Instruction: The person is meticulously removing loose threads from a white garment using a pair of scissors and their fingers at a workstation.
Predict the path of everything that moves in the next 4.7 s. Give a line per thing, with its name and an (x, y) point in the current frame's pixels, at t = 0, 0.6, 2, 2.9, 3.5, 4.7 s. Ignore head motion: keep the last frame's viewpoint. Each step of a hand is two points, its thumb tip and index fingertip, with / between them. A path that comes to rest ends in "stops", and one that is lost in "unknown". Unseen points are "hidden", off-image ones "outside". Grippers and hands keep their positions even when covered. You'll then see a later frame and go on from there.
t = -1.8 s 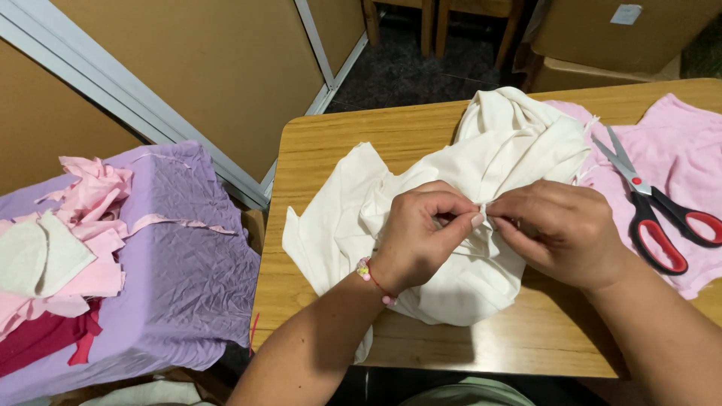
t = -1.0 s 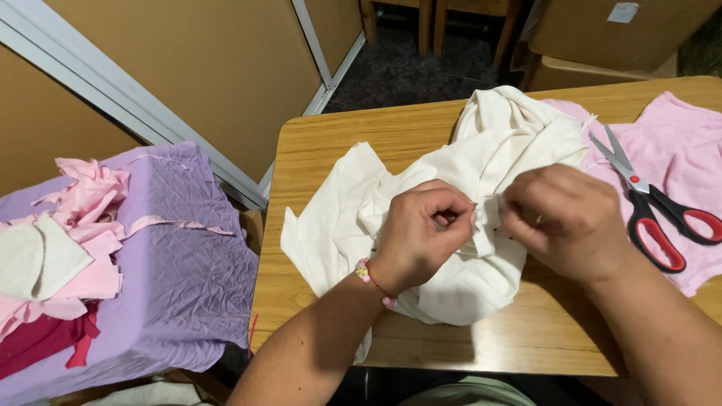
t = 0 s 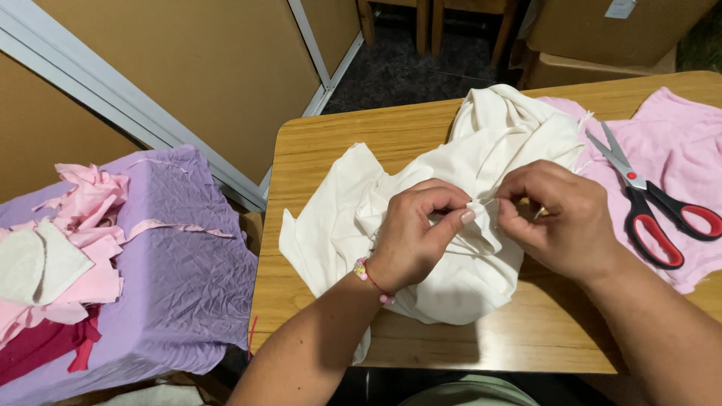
red and black scissors: (649, 201) (649, 201) (649, 201) (630, 181) (652, 156) (593, 214)
left hand: (471, 212)/(468, 219) (467, 213)/(473, 215) (476, 216)/(475, 220) (463, 208)/(467, 209) (455, 203)/(461, 203) (453, 204)/(459, 203)
right hand: (499, 201)/(504, 200) (485, 220)/(481, 193) (488, 209)/(484, 208) (600, 169)/(617, 156) (629, 143)/(643, 126) (486, 216)/(495, 218)

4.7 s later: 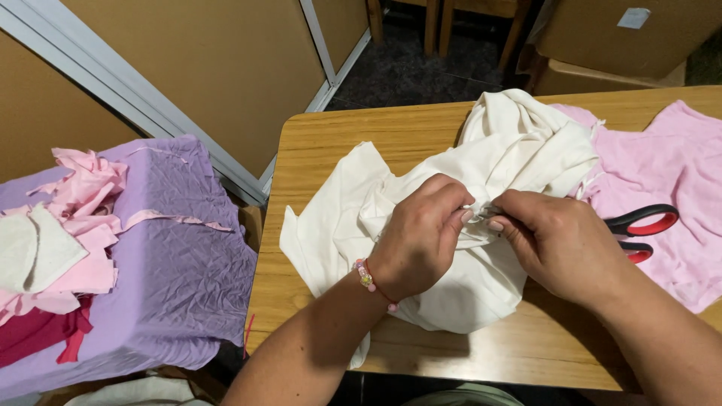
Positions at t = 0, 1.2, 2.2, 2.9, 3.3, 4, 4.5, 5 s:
red and black scissors: (609, 228) (630, 238) (625, 238) (634, 234) (624, 231) (621, 230) (626, 226) (644, 220)
left hand: (465, 210)/(470, 210) (469, 215)/(475, 215) (471, 215)/(473, 217) (470, 218)/(476, 215) (471, 219)/(479, 218) (483, 224)/(479, 221) (474, 218)/(470, 220) (476, 223)/(476, 221)
right hand: (495, 224)/(504, 227) (499, 226)/(508, 221) (495, 227)/(501, 219) (505, 221)/(502, 202) (501, 223)/(498, 218) (498, 224)/(497, 219) (504, 222)/(501, 216) (513, 215)/(512, 209)

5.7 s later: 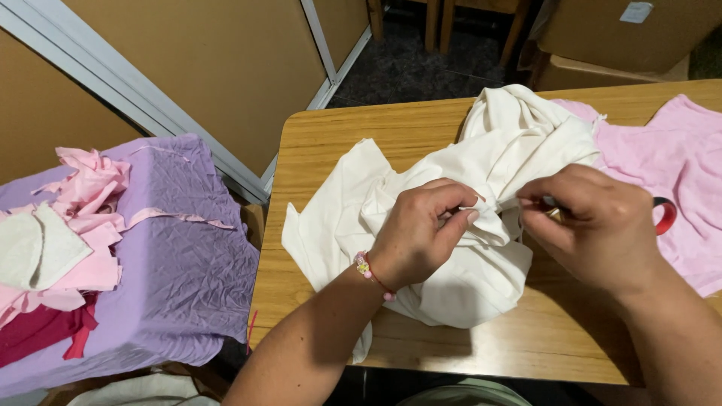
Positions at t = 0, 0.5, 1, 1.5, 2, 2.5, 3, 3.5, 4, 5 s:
red and black scissors: (654, 212) (671, 236) (630, 231) (631, 236) (627, 234) (625, 233) (623, 232) (620, 229) (622, 231) (639, 223)
right hand: (527, 206)/(522, 201) (559, 204)/(539, 142) (507, 217)/(506, 213) (505, 218)/(502, 212) (499, 223)/(503, 214) (496, 223)/(499, 214) (495, 224)/(498, 215) (495, 222)/(501, 215) (500, 223)/(498, 218) (512, 212)/(516, 209)

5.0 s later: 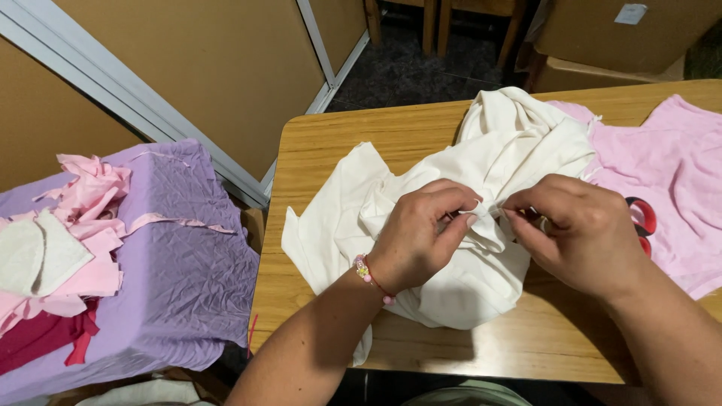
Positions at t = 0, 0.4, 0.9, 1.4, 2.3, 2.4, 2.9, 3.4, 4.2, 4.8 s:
red and black scissors: (634, 223) (615, 228) (628, 229) (642, 243) (630, 245) (631, 244) (628, 243) (634, 245) (620, 235) (626, 234)
right hand: (508, 213)/(512, 210) (493, 225)/(494, 220) (505, 210)/(506, 207) (509, 224)/(496, 196) (499, 227)/(506, 222) (498, 229)/(502, 221) (495, 233)/(497, 222) (509, 221)/(503, 213) (497, 224)/(500, 222) (504, 215)/(505, 212)

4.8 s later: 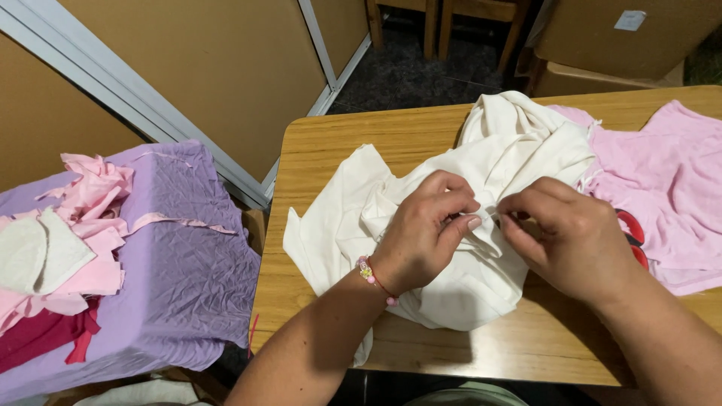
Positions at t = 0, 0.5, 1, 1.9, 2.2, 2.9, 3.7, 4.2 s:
red and black scissors: (626, 237) (621, 230) (618, 231) (608, 227) (605, 207) (616, 217) (612, 229) hidden
left hand: (474, 218)/(477, 217) (485, 228)/(480, 221) (470, 229)/(482, 227) (468, 231)/(465, 247) (464, 238)/(460, 258) (468, 244)/(459, 268) (474, 242)/(462, 267) (465, 241)/(457, 268)
right hand: (505, 217)/(506, 214) (496, 223)/(497, 216) (509, 234)/(492, 193) (501, 241)/(493, 228) (504, 235)/(495, 224) (509, 226)/(513, 224) (497, 236)/(504, 237) (523, 214)/(526, 212)

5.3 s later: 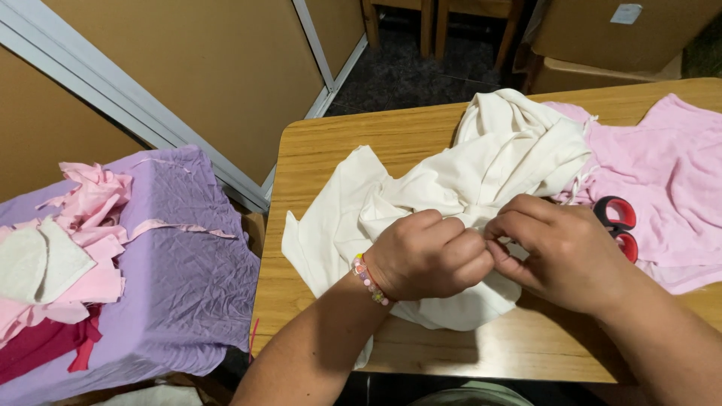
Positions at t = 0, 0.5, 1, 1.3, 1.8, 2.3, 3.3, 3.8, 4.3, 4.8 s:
red and black scissors: (614, 228) (619, 216) (549, 233) (552, 246) (568, 236) (656, 209) (600, 214) (611, 226) (594, 202) (613, 220)
left hand: (474, 240)/(463, 263) (468, 243)/(455, 267) (466, 237)/(452, 267) (463, 232)/(456, 260) (461, 223)/(449, 254) (464, 227)/(453, 259) (471, 244)/(457, 264) (467, 244)/(457, 268) (462, 242)/(450, 270) (460, 238)/(454, 267)
right hand: (488, 240)/(497, 238) (513, 230)/(496, 221) (512, 233)/(508, 238) (520, 255)/(518, 260) (537, 244)/(539, 249) (557, 233)/(543, 227) (493, 250)/(492, 245) (496, 243)/(508, 237) (508, 247)/(498, 237) (497, 236)/(505, 239)

